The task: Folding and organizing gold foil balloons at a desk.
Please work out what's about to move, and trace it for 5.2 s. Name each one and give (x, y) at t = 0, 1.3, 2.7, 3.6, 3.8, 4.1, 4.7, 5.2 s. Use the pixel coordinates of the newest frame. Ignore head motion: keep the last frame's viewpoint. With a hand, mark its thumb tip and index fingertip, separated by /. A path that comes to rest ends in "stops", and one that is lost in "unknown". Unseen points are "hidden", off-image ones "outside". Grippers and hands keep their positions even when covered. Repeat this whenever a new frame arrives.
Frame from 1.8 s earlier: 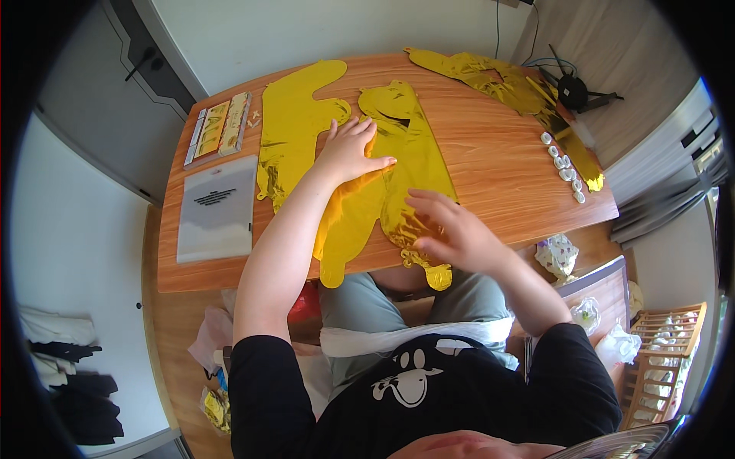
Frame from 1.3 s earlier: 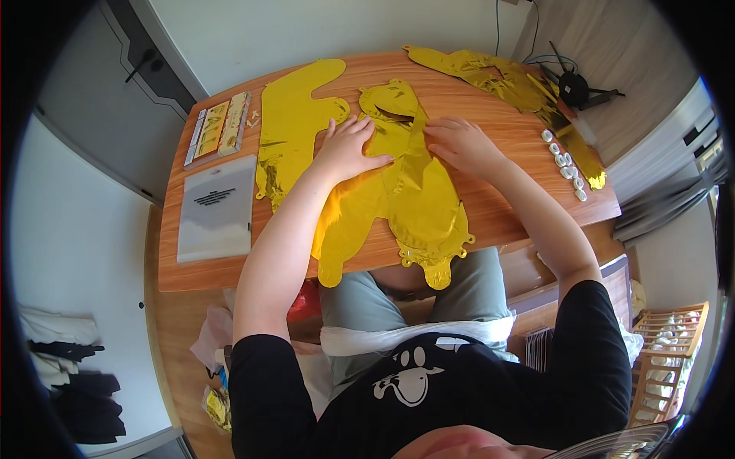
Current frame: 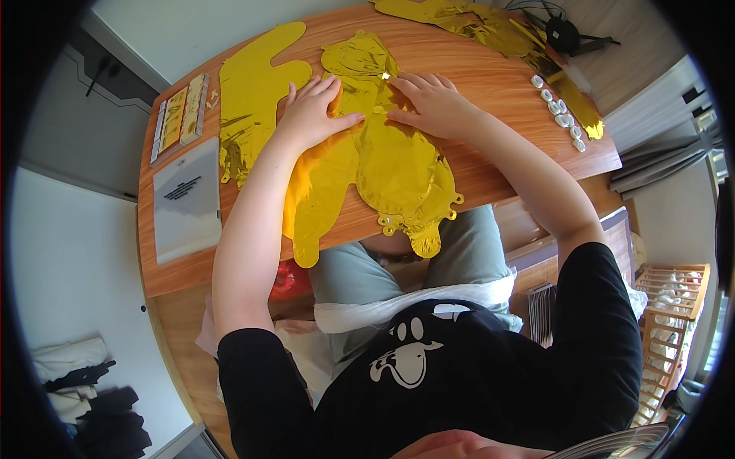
right hand: (390, 116)/(395, 77) (385, 128)/(391, 80) (377, 139)/(382, 84) (385, 132)/(382, 86) (383, 127)/(378, 80) (381, 123)/(379, 77) (377, 127)/(382, 77) (376, 128)/(381, 77)

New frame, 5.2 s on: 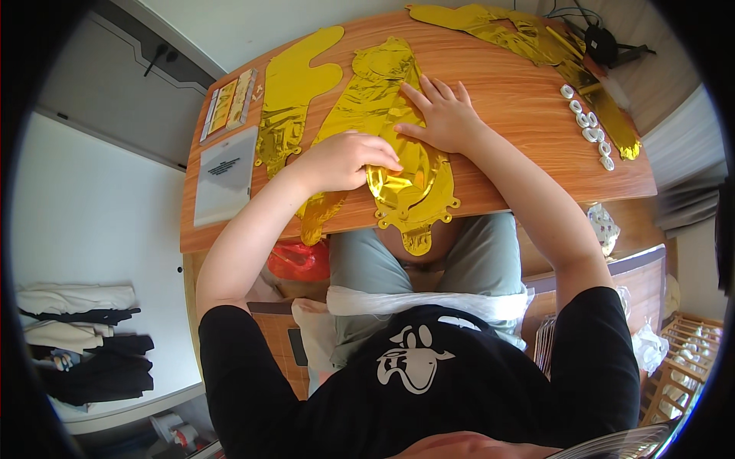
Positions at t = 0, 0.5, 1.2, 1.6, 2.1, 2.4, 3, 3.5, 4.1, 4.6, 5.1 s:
gold foil letter A balloon: (379, 145) (381, 143) (379, 140) (380, 141) (380, 141) (381, 143) (381, 143) (381, 142) (378, 145) (380, 145) (394, 142)
left hand: (364, 166)/(398, 169) (379, 185)/(403, 187) (417, 187)/(427, 190) (416, 188)/(415, 151) (410, 187)/(405, 132) (407, 191)/(400, 123) (404, 193)/(401, 118) (404, 208)/(403, 116) (380, 165)/(363, 98) (298, 210)/(279, 196) (341, 151)/(302, 111)

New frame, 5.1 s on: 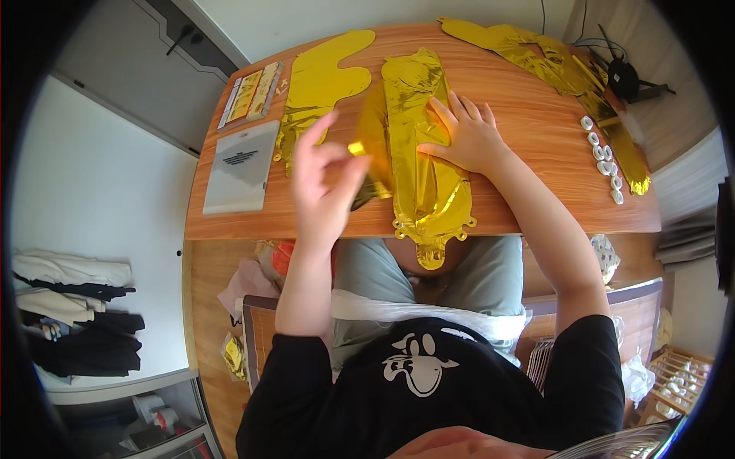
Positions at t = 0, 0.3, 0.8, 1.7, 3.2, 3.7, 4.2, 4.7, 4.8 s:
gold foil letter A balloon: (416, 156) (422, 156) (428, 153) (432, 158) (427, 158) (427, 154) (425, 151) stops
left hand: (366, 160)/(331, 115) (461, 169)/(464, 128) (404, 132)/(402, 101) (417, 151)/(414, 110) (420, 154)/(423, 113) (406, 150)/(424, 113) (418, 117)/(421, 98) (391, 116)/(389, 79) (392, 115)/(383, 72)
right hand: (420, 150)/(436, 98) (442, 153)/(429, 100) (439, 137)/(436, 101) (446, 126)/(445, 108) (427, 171)/(403, 160) (419, 192)/(395, 182) (422, 198)/(394, 184) stops

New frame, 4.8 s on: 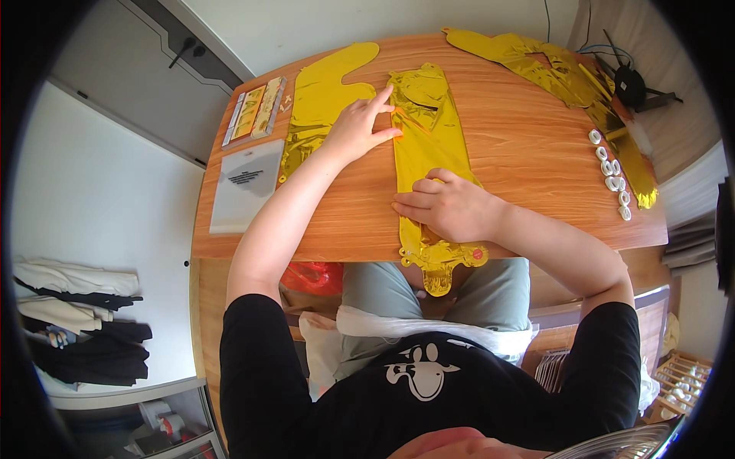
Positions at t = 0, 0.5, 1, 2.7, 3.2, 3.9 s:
red drink carton with straw: hidden hidden hidden (522, 359) (490, 346) (519, 362)
left hand: (400, 133)/(391, 88) (400, 129)/(387, 73) (428, 179)/(442, 150) (434, 180)/(442, 141) (444, 187)/(454, 144) unknown
right hand: (431, 224)/(400, 207) (427, 226)/(395, 212) (415, 251)/(391, 239) (518, 370)/(550, 358) (488, 352)/(518, 348) (476, 368)/(529, 365)

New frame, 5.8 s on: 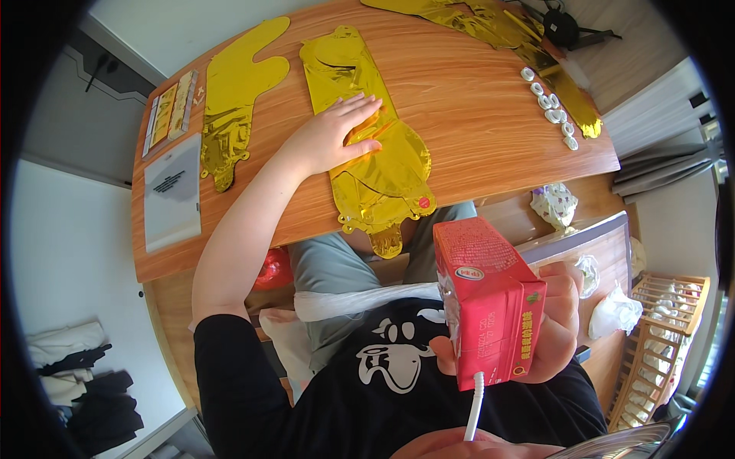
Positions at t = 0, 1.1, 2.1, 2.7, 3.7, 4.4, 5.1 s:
red drink carton with straw: (488, 304) (544, 257) (564, 309) hidden hidden hidden hidden
right hand: (442, 341)/(480, 297) (530, 299)/(575, 223) (557, 317)/(566, 310) (510, 204)/(511, 186) (435, 165)/(407, 158) (397, 166)/(367, 137) (385, 175)/(363, 151)

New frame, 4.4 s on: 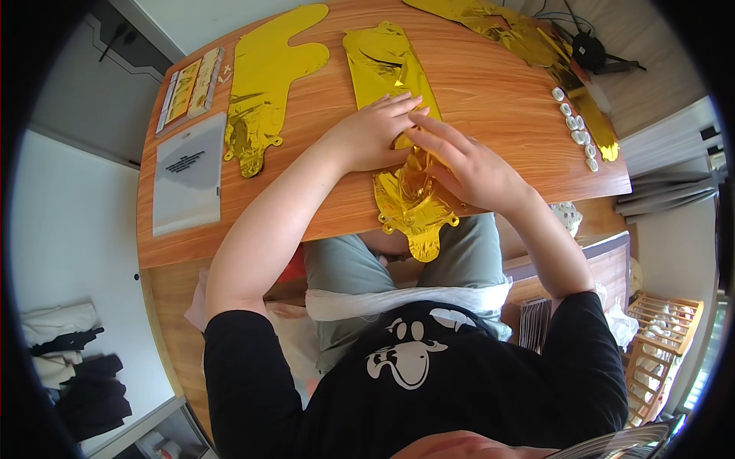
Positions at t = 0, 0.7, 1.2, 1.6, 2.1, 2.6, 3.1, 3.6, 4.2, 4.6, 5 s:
gold foil letter A balloon: (400, 138) (400, 138) (401, 138) (401, 138) (402, 138) (404, 138) (405, 138) (404, 138) (403, 172) (404, 182) (411, 186)
left hand: (410, 149)/(426, 112) (408, 134)/(423, 108) (412, 128)/(424, 105) (409, 134)/(425, 105) (398, 140)/(426, 108) (395, 138)/(421, 104) (399, 139)/(418, 106) (398, 139)/(418, 106) (392, 180)/(420, 145) (377, 127)/(396, 98) (379, 237)/(411, 200)
right hand: (438, 169)/(414, 137) (425, 177)/(409, 150) (433, 181)/(420, 168) (431, 172)/(427, 166) (430, 166)/(431, 143) (428, 185)/(425, 118) (447, 147)/(440, 120) (454, 153)/(438, 145) (453, 213)/(430, 185) (443, 222)/(421, 205) (451, 231)/(431, 216)

